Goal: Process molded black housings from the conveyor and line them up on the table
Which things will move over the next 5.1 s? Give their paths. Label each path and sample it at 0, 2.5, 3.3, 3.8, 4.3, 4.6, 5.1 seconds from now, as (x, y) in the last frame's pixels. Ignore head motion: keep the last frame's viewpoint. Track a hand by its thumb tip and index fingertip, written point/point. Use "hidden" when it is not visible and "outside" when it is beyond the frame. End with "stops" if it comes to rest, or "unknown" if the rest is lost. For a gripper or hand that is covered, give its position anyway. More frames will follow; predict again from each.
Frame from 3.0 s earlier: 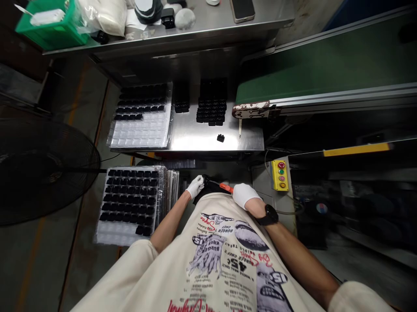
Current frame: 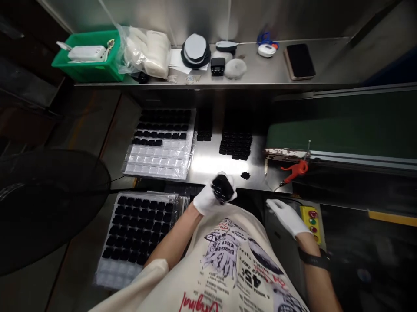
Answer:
stack of black molded housings: (222, 188) (232, 177) (262, 195) (264, 212) (253, 211) (249, 214) (245, 208)
left hand: (227, 183)/(221, 190) (238, 193)/(226, 193) (256, 186)/(249, 193) (248, 196)/(253, 198) (249, 209)/(238, 207) (231, 191)/(235, 213) (237, 194)/(234, 207)
right hand: (270, 198)/(265, 200) (257, 202)/(268, 162) (252, 200)/(256, 175) (252, 212)/(252, 193) (243, 212)/(238, 193) (238, 215)/(235, 195) (234, 210)/(231, 190)

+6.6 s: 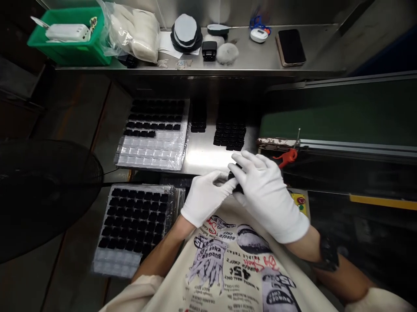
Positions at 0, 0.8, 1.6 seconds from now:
stack of black molded housings: (236, 182) (299, 198) (321, 209)
left hand: (242, 178)/(235, 181) (283, 172)/(281, 186) (299, 181)/(297, 196)
right hand: (234, 182)/(225, 167) (285, 220)/(284, 182) (309, 235)/(298, 191)

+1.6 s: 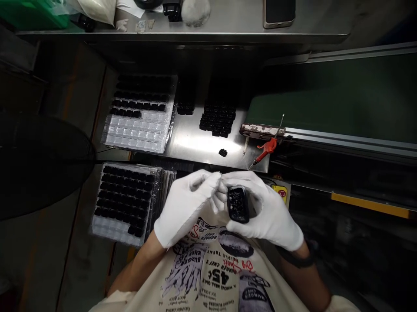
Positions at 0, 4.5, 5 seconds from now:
orange air blow gun: (268, 148) (228, 191) (235, 187)
stack of black molded housings: (238, 205) (207, 178) (212, 173)
left hand: (220, 173)/(223, 189) (210, 172)/(205, 176) (212, 167)/(211, 171)
right hand: (217, 228)/(221, 184) (236, 201)/(233, 197) (239, 199)/(241, 196)

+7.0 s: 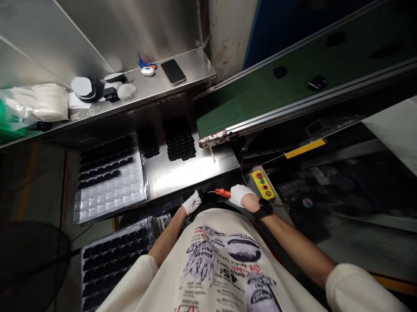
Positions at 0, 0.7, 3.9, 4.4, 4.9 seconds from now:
orange air blow gun: hidden (222, 193) (226, 150) stops
stack of black molded housings: (203, 196) (208, 198) (227, 182) (196, 201) (222, 195)
left hand: (202, 190)/(201, 195) (205, 195)/(202, 195) (222, 185)/(216, 193) (204, 205)/(200, 206) (221, 189)/(219, 193)

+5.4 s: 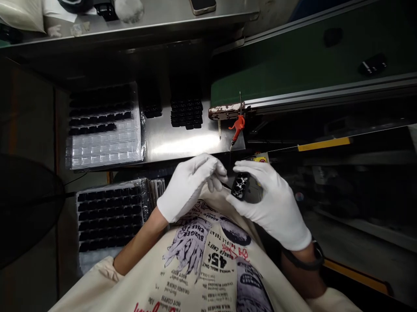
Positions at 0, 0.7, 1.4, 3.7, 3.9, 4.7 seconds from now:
stack of black molded housings: (242, 186) (233, 186) (211, 173) hidden hidden hidden
left hand: (219, 159)/(224, 175) (213, 159)/(217, 174) (215, 176)/(212, 174) unknown
right hand: (229, 190)/(233, 169) (223, 206)/(221, 174) (208, 179)/(203, 167) unknown

